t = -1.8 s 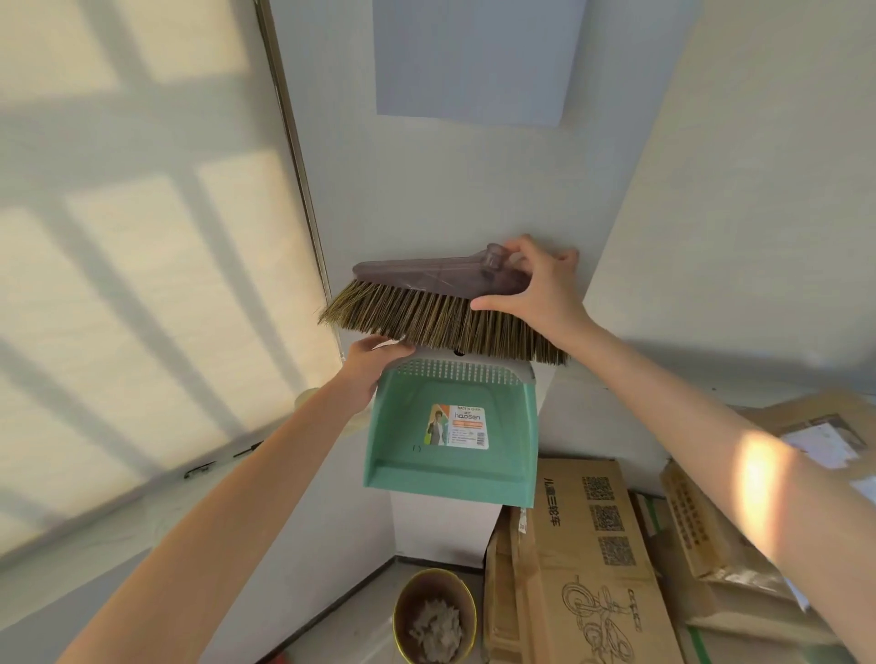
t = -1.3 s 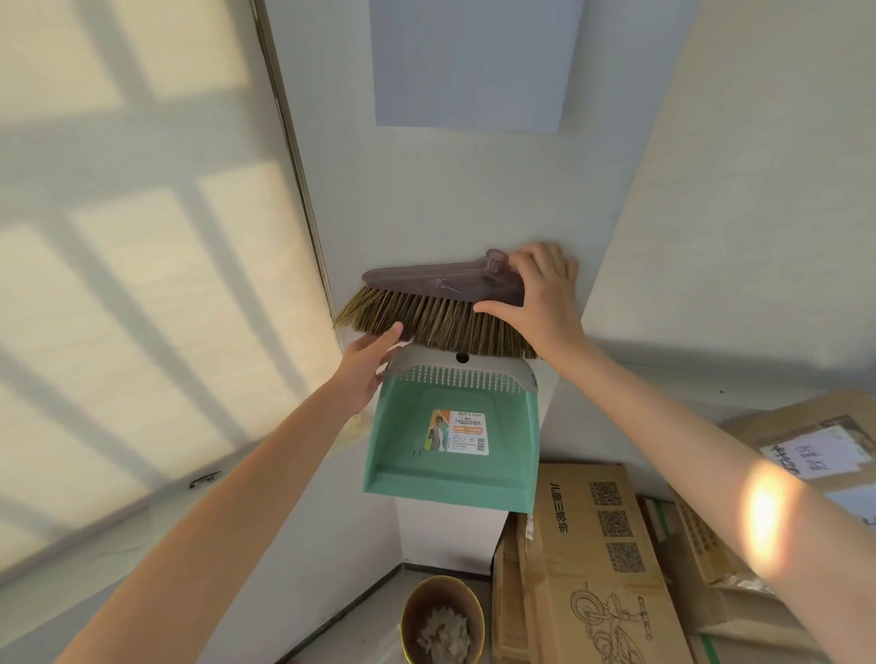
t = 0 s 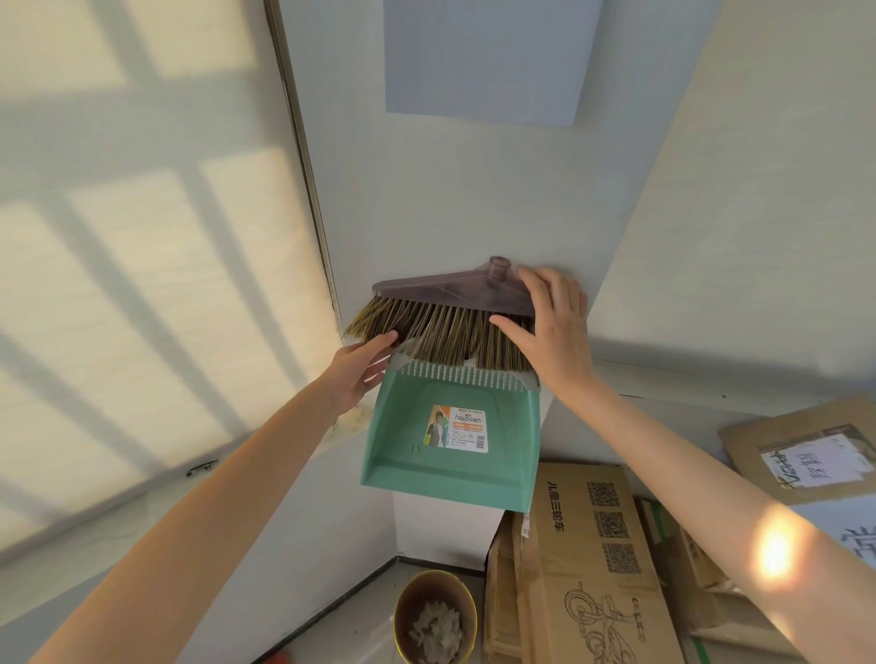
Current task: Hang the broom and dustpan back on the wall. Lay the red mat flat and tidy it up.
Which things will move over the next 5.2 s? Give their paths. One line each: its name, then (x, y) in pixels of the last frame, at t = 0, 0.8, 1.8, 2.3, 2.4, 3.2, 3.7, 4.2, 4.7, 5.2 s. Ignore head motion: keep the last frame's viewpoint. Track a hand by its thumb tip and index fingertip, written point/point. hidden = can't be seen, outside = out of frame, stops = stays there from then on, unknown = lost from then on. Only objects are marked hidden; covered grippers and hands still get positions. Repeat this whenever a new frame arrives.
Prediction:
purple broom head with brown bristles: (458, 312) (449, 348) (449, 348) (449, 348) (449, 348) hidden hidden hidden hidden hidden
green plastic dustpan: (453, 429) (437, 436) (437, 436) (437, 436) (437, 436) (437, 436) hidden hidden hidden hidden
red mat with Chinese lettering: (276, 660) (276, 660) (276, 660) (276, 660) (276, 660) (276, 660) (276, 660) (276, 660) (276, 660) outside
left hand: (398, 338)/(395, 344) (346, 364)/(316, 305) outside unknown
right hand: (496, 314)/(523, 269) (368, 361)/(378, 284) outside unknown

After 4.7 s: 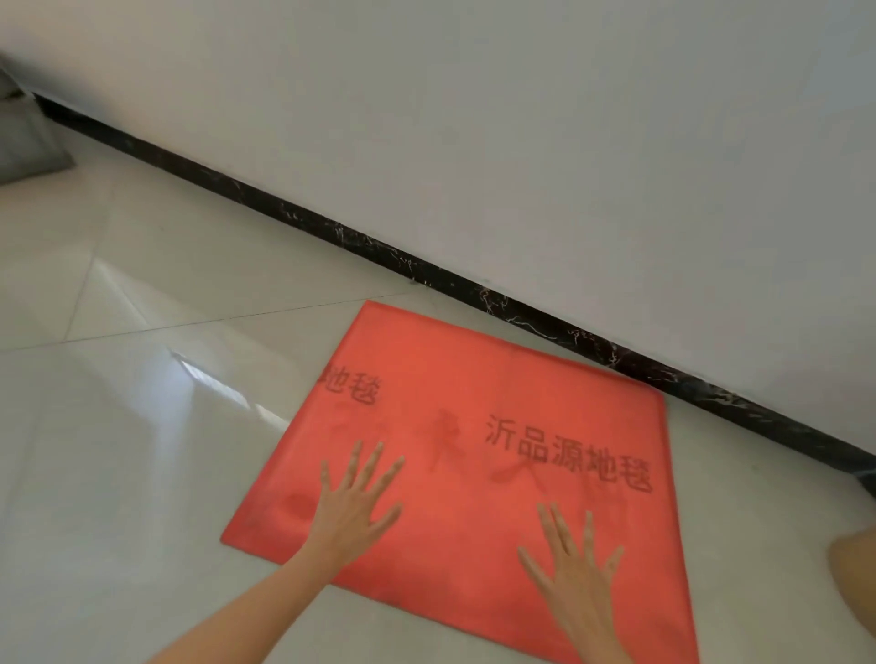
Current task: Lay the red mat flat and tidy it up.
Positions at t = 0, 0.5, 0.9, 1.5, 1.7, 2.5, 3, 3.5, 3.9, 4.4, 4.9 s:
red mat with Chinese lettering: (479, 472) (480, 476) (484, 478) (377, 471) (323, 464) (301, 432) (303, 424) stops
left hand: (398, 516)/(398, 469) (323, 472)/(293, 438) (296, 443)/(282, 450) (130, 517)/(113, 528) (36, 558)/(16, 567) (27, 553)/(2, 571) (69, 567)/(41, 543) outside outside (19, 608)/outside (23, 607)/outside
right hand: (523, 547)/(543, 504) (491, 571)/(521, 528) (492, 573)/(520, 531) (397, 572)/(420, 516) (341, 567)/(362, 509) (313, 517)/(330, 472) (311, 516)/(330, 466) (24, 570)/(29, 506) outside (34, 591)/(22, 557) (38, 593)/(25, 557)

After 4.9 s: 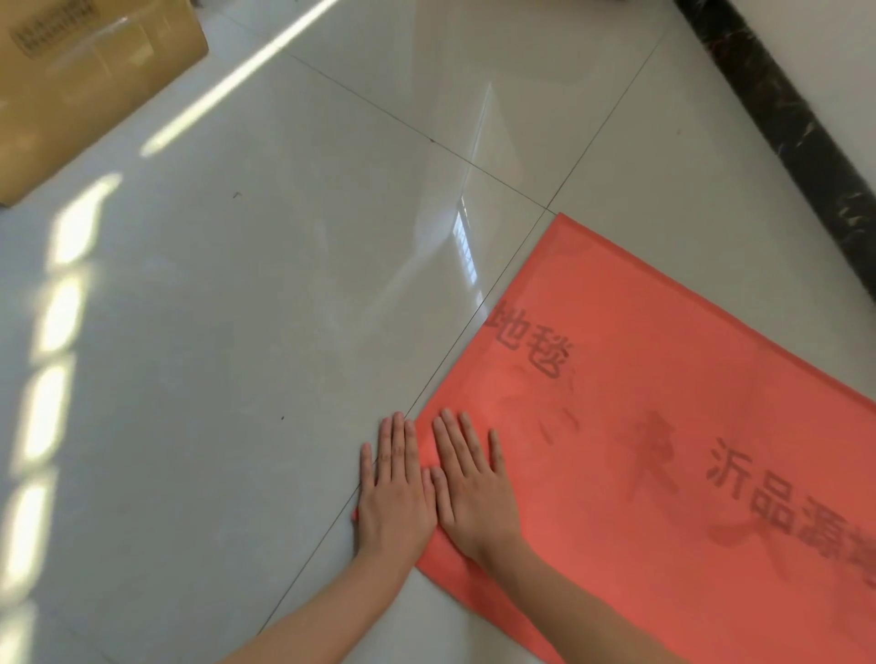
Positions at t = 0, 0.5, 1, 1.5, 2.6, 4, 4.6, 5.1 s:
left hand: (421, 469)/(397, 425) (419, 471)/(395, 426) (484, 442)/(451, 376) (505, 337)/(492, 313) (566, 257)/(557, 226) outside outside outside
right hand: (437, 470)/(442, 422) (436, 470)/(442, 424) (438, 467)/(441, 429) (556, 313)/(552, 283) (576, 246)/(575, 218) outside outside outside

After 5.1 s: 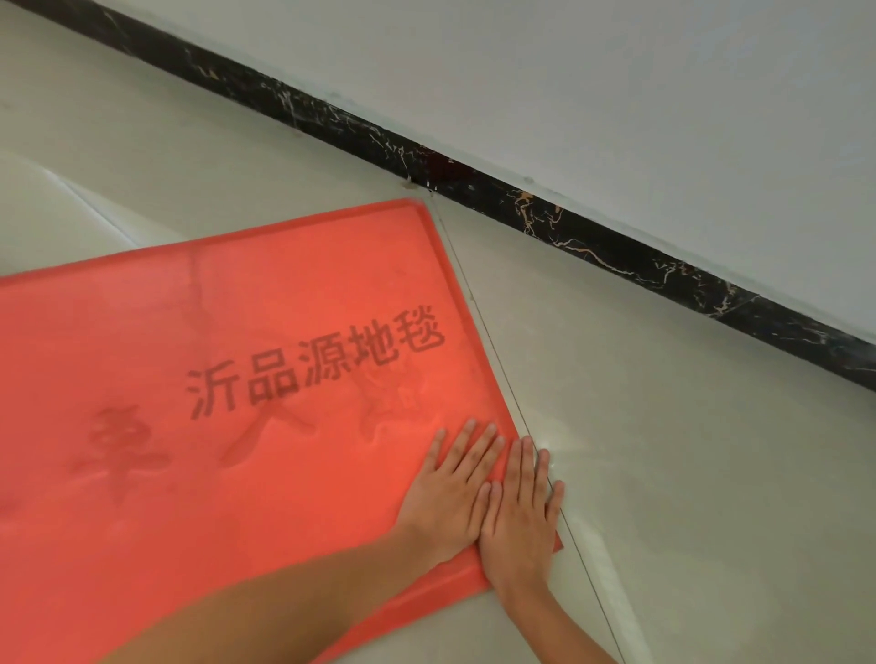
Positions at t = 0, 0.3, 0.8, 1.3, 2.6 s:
left hand: (487, 486)/(491, 439) (488, 486)/(500, 438) (374, 280)/(371, 256) (359, 232)/(354, 204) (365, 231)/(355, 202)
right hand: (500, 485)/(524, 448) (500, 485)/(521, 451) (485, 396)/(493, 402) (370, 228)/(384, 202) (373, 232)/(381, 201)

